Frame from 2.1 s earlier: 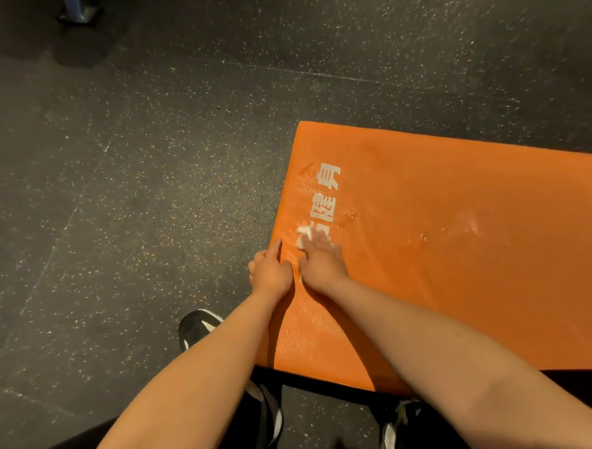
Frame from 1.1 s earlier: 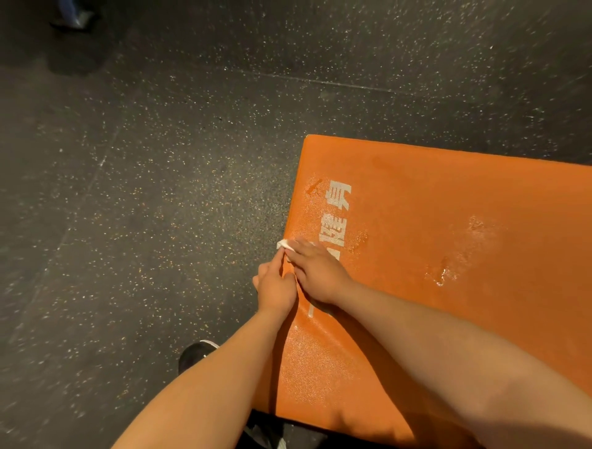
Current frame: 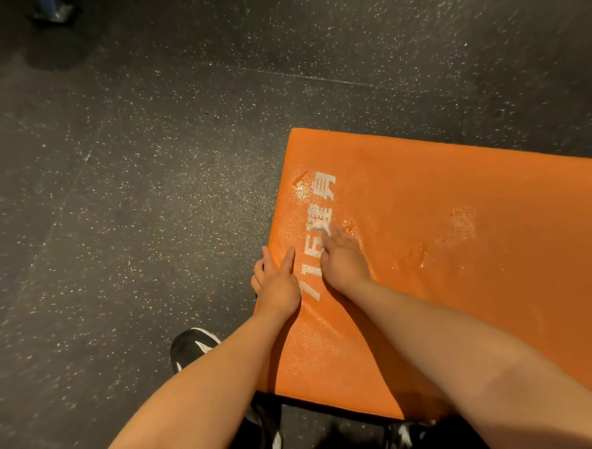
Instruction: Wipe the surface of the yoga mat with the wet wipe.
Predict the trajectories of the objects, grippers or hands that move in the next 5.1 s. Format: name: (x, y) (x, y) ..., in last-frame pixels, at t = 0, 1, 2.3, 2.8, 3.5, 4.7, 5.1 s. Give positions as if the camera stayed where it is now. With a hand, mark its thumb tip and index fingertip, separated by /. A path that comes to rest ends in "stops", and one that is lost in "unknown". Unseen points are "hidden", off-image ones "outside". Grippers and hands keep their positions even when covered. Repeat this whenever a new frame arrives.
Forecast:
white wet wipe: (321, 228) (329, 205) (314, 194) (320, 188) (280, 183) (310, 152) (307, 144)
left hand: (289, 273)/(290, 245) (282, 246)/(281, 225) (277, 225)/(274, 205) (281, 219)/(280, 200) (281, 207)/(276, 191) (291, 179)/(290, 164) (291, 175)/(287, 155)
right hand: (327, 248)/(325, 225) (326, 227)/(333, 202) (316, 214)/(316, 189) (315, 208)/(320, 185) (287, 196)/(278, 180) (307, 171)/(309, 149) (308, 165)/(307, 141)

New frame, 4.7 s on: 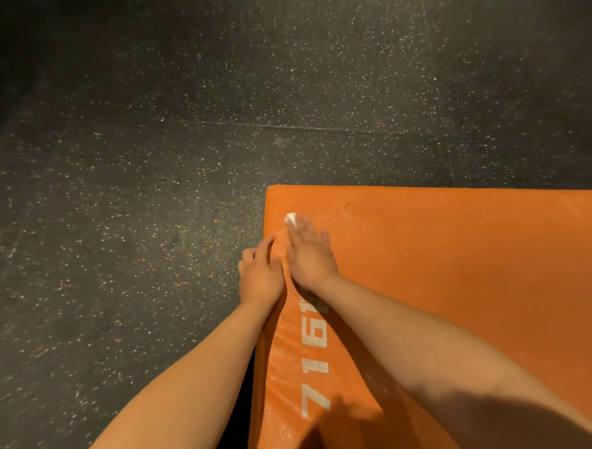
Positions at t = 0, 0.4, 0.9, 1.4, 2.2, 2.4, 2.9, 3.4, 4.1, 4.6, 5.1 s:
white wet wipe: (291, 219) (287, 209) (263, 210) (290, 185) (305, 247) (297, 280) (295, 360) (278, 337) (248, 364) (244, 396) (207, 373)
left hand: (274, 255)/(270, 235) (273, 249)/(266, 225) (268, 231)/(260, 213) (279, 237)/(273, 205) (292, 285)/(275, 263) (290, 319)/(270, 294) (285, 392)/(263, 362) (268, 364)/(257, 336) (249, 383)/(234, 358) (249, 428)/(225, 396) (181, 413)/(165, 383)
right hand: (291, 242)/(290, 215) (292, 233)/(286, 205) (271, 227)/(260, 209) (296, 203)/(291, 179) (318, 272)/(305, 241) (307, 304)/(295, 271) (306, 385)/(291, 351) (288, 362)/(273, 330) (268, 384)/(245, 359) (265, 418)/(244, 392) (223, 407)/(208, 371)

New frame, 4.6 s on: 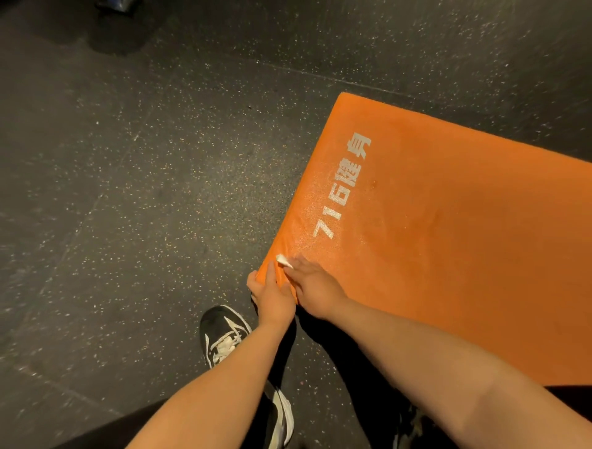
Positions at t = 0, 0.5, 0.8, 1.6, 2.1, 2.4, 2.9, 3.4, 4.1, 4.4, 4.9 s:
white wet wipe: (284, 262) (262, 238) (272, 243) (292, 262) (289, 267) (268, 260) (276, 266) (276, 258) (316, 284) (279, 264) (290, 247)
left hand: (283, 283)/(270, 260) (240, 256)/(232, 238) (272, 251)/(274, 239) (289, 280)/(295, 255) (293, 285)/(292, 265) (275, 273)/(270, 256) (276, 288)/(276, 261) (279, 280)/(276, 250) (310, 311)/(318, 281) (281, 284)/(278, 258) (289, 266)/(290, 244)
right hand: (296, 279)/(283, 261) (268, 262)/(262, 239) (280, 266)/(273, 247) (305, 275)/(304, 251) (307, 277)/(305, 257) (308, 283)/(307, 263) (318, 303)/(315, 268) (330, 296)/(322, 262) (328, 292)/(329, 264) (330, 295)/(328, 269) (338, 295)/(333, 267)

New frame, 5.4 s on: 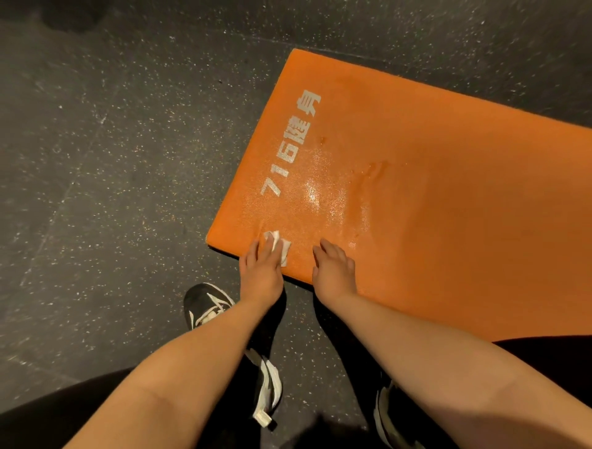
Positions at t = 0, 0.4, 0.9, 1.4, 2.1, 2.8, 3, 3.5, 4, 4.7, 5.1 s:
white wet wipe: (277, 245) (309, 264) (310, 244) (311, 254) (319, 264) (324, 264) (322, 263) (310, 262) (314, 270) (311, 260) (305, 251)
left hand: (275, 264)/(279, 239) (310, 288)/(316, 263) (310, 238)/(312, 238) (299, 236)/(302, 253) (302, 246)/(299, 260) (317, 245)/(325, 260) (326, 250)/(327, 249) (293, 246)/(291, 231) (294, 258)/(304, 248) (305, 247)/(303, 261) (302, 248)/(292, 238)
right hand: (321, 269)/(316, 242) (317, 267)/(315, 248) (316, 242)/(319, 228) (326, 244)/(322, 251) (348, 238)/(341, 246) (332, 238)/(325, 241) (328, 242)/(317, 241) (324, 253)/(322, 249) (335, 256)/(321, 247) (321, 248)/(319, 252) (324, 245)/(324, 243)

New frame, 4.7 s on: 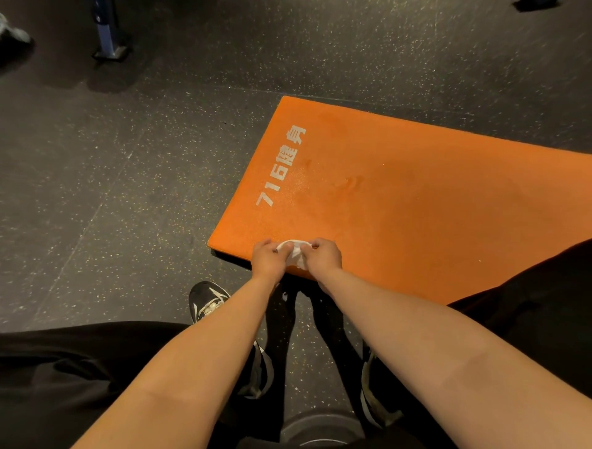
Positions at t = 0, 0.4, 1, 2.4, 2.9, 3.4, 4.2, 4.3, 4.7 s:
white wet wipe: (296, 253) (292, 247) (265, 224) (280, 222) (276, 248) (273, 254) (290, 258) (278, 267) (273, 266)
left hand: (290, 241)/(290, 254) (289, 244)/(281, 237) (254, 228)/(253, 213) (266, 258)/(256, 244) (274, 265)/(260, 248) (277, 261)/(255, 242) (274, 285)/(252, 270) (273, 284)/(251, 269) (269, 268)/(262, 254)
right hand: (304, 242)/(303, 247) (308, 242)/(308, 240) (279, 245)/(264, 227) (291, 234)/(286, 221) (293, 260)/(283, 245) (289, 265)/(277, 250) (311, 270)/(298, 251) (294, 277)/(281, 264) (288, 276)/(276, 263)

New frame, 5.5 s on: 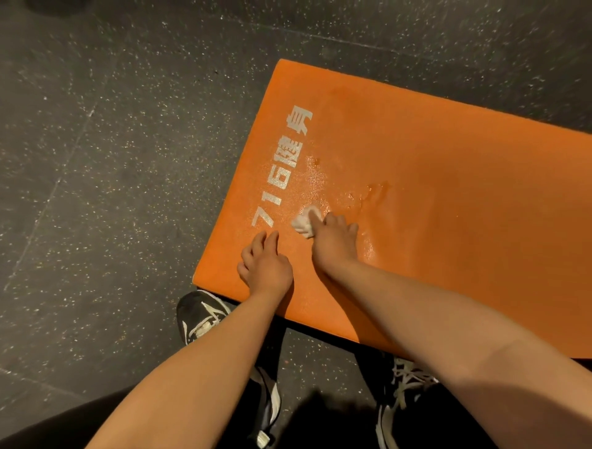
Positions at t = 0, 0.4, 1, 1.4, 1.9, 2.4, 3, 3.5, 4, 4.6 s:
white wet wipe: (305, 222) (310, 201) (296, 223) (328, 205) (316, 205) (324, 185) (304, 196) (300, 183) (297, 188) (306, 167)
left hand: (277, 255)/(272, 230) (278, 240)/(272, 212) (278, 242)/(268, 217) (279, 243)/(269, 218) (280, 243)/(270, 218) (288, 221)/(279, 194) (283, 207)/(278, 186) (283, 198)/(278, 175) (283, 205)/(278, 179) (283, 190)/(277, 168)
right hand: (324, 236)/(313, 210) (328, 215)/(317, 188) (310, 242)/(299, 212) (339, 219)/(340, 190) (327, 219)/(329, 190) (333, 199)/(336, 169) (296, 213)/(286, 186) (302, 195)/(290, 168) (302, 201)/(286, 173) (318, 178)/(308, 149)

